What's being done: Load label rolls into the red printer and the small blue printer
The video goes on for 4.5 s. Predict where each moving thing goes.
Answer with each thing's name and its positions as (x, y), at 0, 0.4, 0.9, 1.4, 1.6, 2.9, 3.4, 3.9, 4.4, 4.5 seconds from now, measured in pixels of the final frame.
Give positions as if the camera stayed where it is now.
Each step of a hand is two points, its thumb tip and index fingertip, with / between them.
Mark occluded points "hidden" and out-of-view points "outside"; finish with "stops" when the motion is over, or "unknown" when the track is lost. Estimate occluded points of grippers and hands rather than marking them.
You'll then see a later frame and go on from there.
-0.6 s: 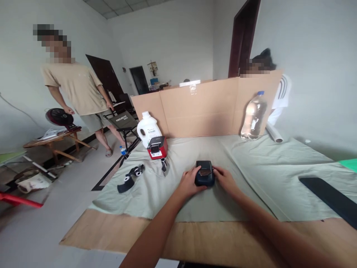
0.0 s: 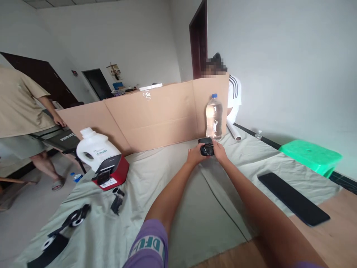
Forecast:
red label printer with black lid: (112, 173) (112, 173) (110, 172) (115, 169) (123, 159) (163, 184) (162, 184) (163, 188) (161, 185) (161, 182)
black label roll: hidden hidden hidden hidden hidden hidden hidden (157, 190) (157, 190) (160, 183)
left hand: (210, 157)/(204, 145) (213, 162)/(206, 148) (96, 176)/(88, 174) unknown
right hand: (213, 139)/(208, 146) (221, 142)/(218, 144) (141, 171)/(141, 160) (113, 181)/(121, 161) (121, 170)/(130, 151) (168, 201)/(173, 174) (168, 201)/(173, 174) (168, 200)/(173, 174) (175, 174)/(168, 173) (168, 175)/(163, 178)

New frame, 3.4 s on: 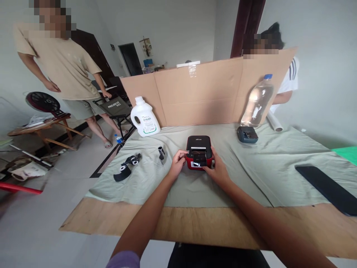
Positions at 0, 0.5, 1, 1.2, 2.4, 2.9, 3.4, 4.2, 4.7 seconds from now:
black label roll: hidden (199, 154) (199, 154) (199, 151) (148, 157) (147, 161) stops
black label roll: (161, 153) (161, 153) (161, 153) (161, 153) hidden hidden (162, 152) (198, 148) (200, 153)
right hand: (204, 165)/(211, 147) (204, 165)/(210, 147) (213, 147)/(206, 145) (204, 147)/(198, 149) (142, 151)/(146, 149) (142, 149)/(150, 148) (163, 150)/(161, 146) (198, 146)/(195, 145) (209, 128)/(210, 131)

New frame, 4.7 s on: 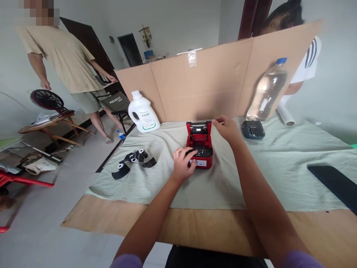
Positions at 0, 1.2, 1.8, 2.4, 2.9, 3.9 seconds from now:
left hand: (193, 159)/(197, 151) (185, 151)/(189, 145) (185, 151)/(189, 146) (198, 158)/(199, 152) (196, 158)/(198, 153) (188, 153)/(187, 143)
right hand: (210, 122)/(211, 125) (210, 142)/(208, 136) (210, 142)/(209, 136) (211, 138)/(208, 137) (212, 135)/(210, 135) (211, 144)/(209, 140)

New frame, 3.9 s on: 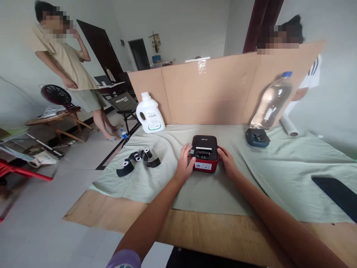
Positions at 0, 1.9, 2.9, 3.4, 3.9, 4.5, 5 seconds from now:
small blue label printer: (258, 138) (258, 138) (258, 138) (258, 138) (257, 137) (244, 140) (215, 166)
red label printer with black lid: (205, 153) (159, 135) stops

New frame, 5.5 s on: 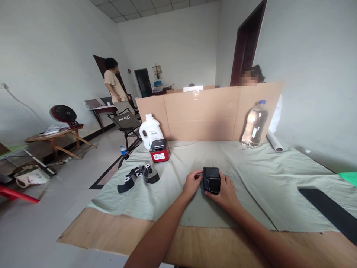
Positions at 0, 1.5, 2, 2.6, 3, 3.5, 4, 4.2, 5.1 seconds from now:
black label roll: hidden hidden hidden (214, 177) (213, 175) (212, 162) (166, 171) (169, 174) (169, 174)
black label roll: (150, 173) (150, 173) (150, 173) (150, 173) (150, 173) (150, 173) hidden hidden (164, 164)
left hand: (202, 176)/(204, 171) (204, 176)/(204, 178) (203, 173)/(206, 176) (206, 168)/(205, 162) (211, 171)/(212, 170) (209, 166)/(210, 160) (172, 168)/(169, 165) (169, 163)/(164, 162) (168, 165)/(165, 159)
right hand: (208, 190)/(219, 171) (213, 195)/(219, 167) (212, 196)/(218, 169) (212, 196)/(217, 170) (212, 196)/(216, 170) (212, 194)/(216, 170) (211, 193)/(217, 169) (212, 193)/(217, 168) (215, 181)/(214, 167)

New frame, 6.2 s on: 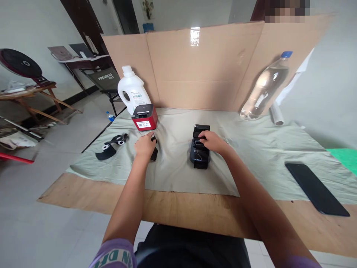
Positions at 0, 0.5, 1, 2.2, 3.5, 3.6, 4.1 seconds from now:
small blue label printer: (200, 150) (200, 150) (202, 149) (203, 154) (244, 124) (247, 125) hidden
left hand: (154, 140)/(153, 133) (153, 134)/(149, 124) (194, 162)/(204, 151) (197, 161)/(203, 147) (210, 129)/(214, 118) (174, 119)/(177, 109) (133, 117)/(135, 113)
right hand: (202, 139)/(198, 138) (202, 141)/(201, 140) (205, 132)/(203, 129) (202, 144)/(205, 138) (241, 117)/(242, 105) (219, 117)/(220, 108) (147, 124)/(157, 111)

